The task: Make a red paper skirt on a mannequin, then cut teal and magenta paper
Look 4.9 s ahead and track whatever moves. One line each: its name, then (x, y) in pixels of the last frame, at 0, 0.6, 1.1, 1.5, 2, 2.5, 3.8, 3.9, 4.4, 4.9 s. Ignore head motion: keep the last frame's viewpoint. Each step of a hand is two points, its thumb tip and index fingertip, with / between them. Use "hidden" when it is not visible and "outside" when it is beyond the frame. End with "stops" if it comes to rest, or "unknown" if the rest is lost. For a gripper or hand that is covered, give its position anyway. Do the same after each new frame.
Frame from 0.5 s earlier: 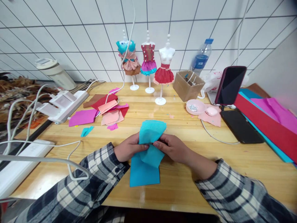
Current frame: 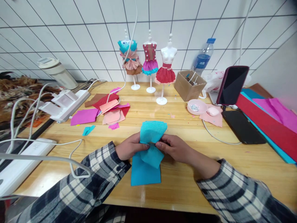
long teal paper strip: (151, 141) (150, 141) (150, 142) (149, 141) (150, 141) (150, 141) (146, 121) (151, 121) (165, 112) (182, 112)
teal paper piece with jagged tail: hidden hidden hidden hidden hidden hidden (127, 137) (128, 137) (94, 114) (94, 122)
small black thread snips: hidden hidden (149, 147) (153, 146) (150, 148) (150, 147) (163, 97) (169, 99) (190, 84) (200, 100)
left hand: (151, 147)/(157, 139) (152, 152)/(159, 144) (152, 153)/(159, 145) (153, 152)/(158, 147) (153, 154)/(159, 148) (154, 154)/(158, 149) (133, 133)/(133, 121) (129, 133)/(127, 123) (102, 107)/(90, 94) (155, 162)/(164, 144)
right hand: (155, 144)/(156, 149) (151, 146)/(150, 149) (151, 146)/(152, 151) (153, 142)/(157, 150) (151, 146)/(153, 152) (152, 144)/(154, 151) (152, 108)/(151, 110) (156, 104)/(154, 104) (174, 89)/(172, 98) (213, 58)/(192, 75)

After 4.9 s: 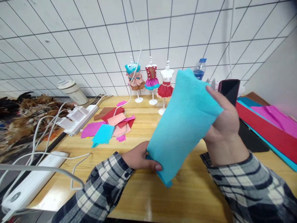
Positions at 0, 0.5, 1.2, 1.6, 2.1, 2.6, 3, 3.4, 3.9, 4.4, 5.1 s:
long teal paper strip: (182, 124) (157, 152) (151, 155) (148, 138) (151, 140) (151, 140) (153, 141) (153, 141) stops
small black thread snips: (198, 112) (203, 116) (180, 132) (183, 127) (169, 165) (164, 157) (164, 157) (163, 156) stops
left hand: (161, 171)/(169, 153) (148, 161)/(150, 166) (142, 164)/(144, 170) (144, 149)/(148, 150) (147, 152)/(151, 150) (150, 151)/(152, 140) (153, 153)/(153, 140) (155, 153)/(154, 140) (155, 154)/(155, 140) (155, 155)/(155, 141) (157, 156)/(156, 141)
right hand: (201, 84)/(187, 95) (193, 119)/(196, 117) (182, 134)/(179, 133) (182, 129)/(178, 129) (163, 153)/(164, 171) (166, 154)/(167, 165) (166, 154)/(168, 165) (164, 155)/(168, 165) (164, 156)/(169, 166) (164, 157)/(169, 167) (161, 157)/(166, 166)

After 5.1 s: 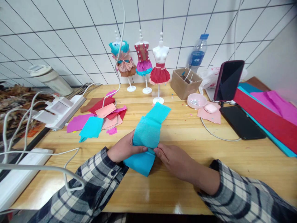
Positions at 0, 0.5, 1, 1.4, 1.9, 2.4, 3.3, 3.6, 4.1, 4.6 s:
left hand: (149, 150)/(149, 133) (150, 150)/(149, 133) (150, 151)/(150, 133) (151, 152)/(151, 135) (152, 153)/(151, 136) (152, 155)/(152, 137) (148, 147)/(152, 135) (148, 149)/(155, 134) (147, 153)/(154, 134) (147, 151)/(153, 135)
right hand: (154, 150)/(159, 158) (154, 149)/(159, 158) (153, 150)/(155, 157) (152, 149)/(154, 156) (152, 149)/(153, 155) (150, 150)/(151, 155) (153, 148)/(154, 155) (153, 149)/(153, 154) (155, 148)/(156, 156) (153, 150)/(159, 157)

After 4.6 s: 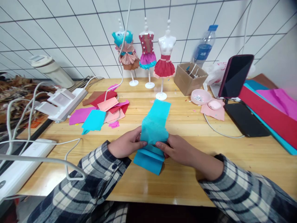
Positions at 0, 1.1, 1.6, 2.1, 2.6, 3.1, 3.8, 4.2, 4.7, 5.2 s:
long teal paper strip: (155, 131) (156, 130) (157, 130) (159, 129) stops
left hand: (149, 144)/(156, 129) (155, 147)/(153, 120) (157, 147)/(152, 119) (151, 138)/(148, 116) (151, 140)/(148, 116) (151, 142)/(148, 117) (154, 142)/(148, 116) (154, 141)/(149, 118) stops
right hand: (156, 143)/(161, 150) (155, 143)/(156, 144) (155, 144)/(152, 139) (157, 139)/(153, 136) (158, 138)/(153, 139) (158, 137)/(153, 137) stops

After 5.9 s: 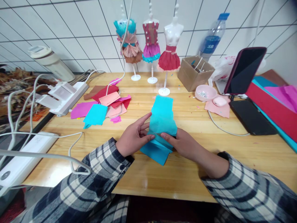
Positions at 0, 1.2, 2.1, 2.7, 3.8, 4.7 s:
left hand: (157, 138)/(152, 113) (159, 142)/(156, 115) (158, 140)/(154, 113) (159, 140)/(155, 114) (159, 141)/(156, 115) (159, 143)/(157, 116)

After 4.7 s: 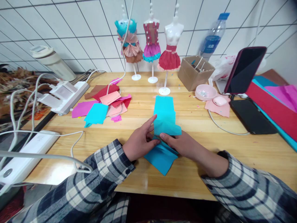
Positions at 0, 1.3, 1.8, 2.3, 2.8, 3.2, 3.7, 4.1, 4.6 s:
long teal paper strip: (166, 123) (164, 118) (162, 122) (167, 133) (155, 119) (154, 112) (152, 110) (152, 113) (143, 105)
square teal paper piece: hidden (150, 159) (119, 107) (113, 107) stops
small black thread snips: (160, 138) (182, 150) (169, 130) (167, 113) (160, 100) (161, 107) (161, 102) (160, 101) (168, 113)
left hand: (160, 141)/(157, 115) (150, 146)/(153, 119) (117, 93)/(115, 88) (167, 146)/(169, 131) (157, 131)/(153, 116) (145, 112)/(141, 132) (149, 112)/(149, 123) (157, 118)/(160, 111) (148, 110)/(146, 101)
right hand: (160, 134)/(155, 129) (180, 164)/(179, 161) (168, 136)/(165, 124) (165, 113)/(166, 108) (156, 103)/(160, 102) (158, 109)/(160, 110) (154, 105)/(159, 109) (155, 102)/(155, 106) (169, 106)/(164, 118)

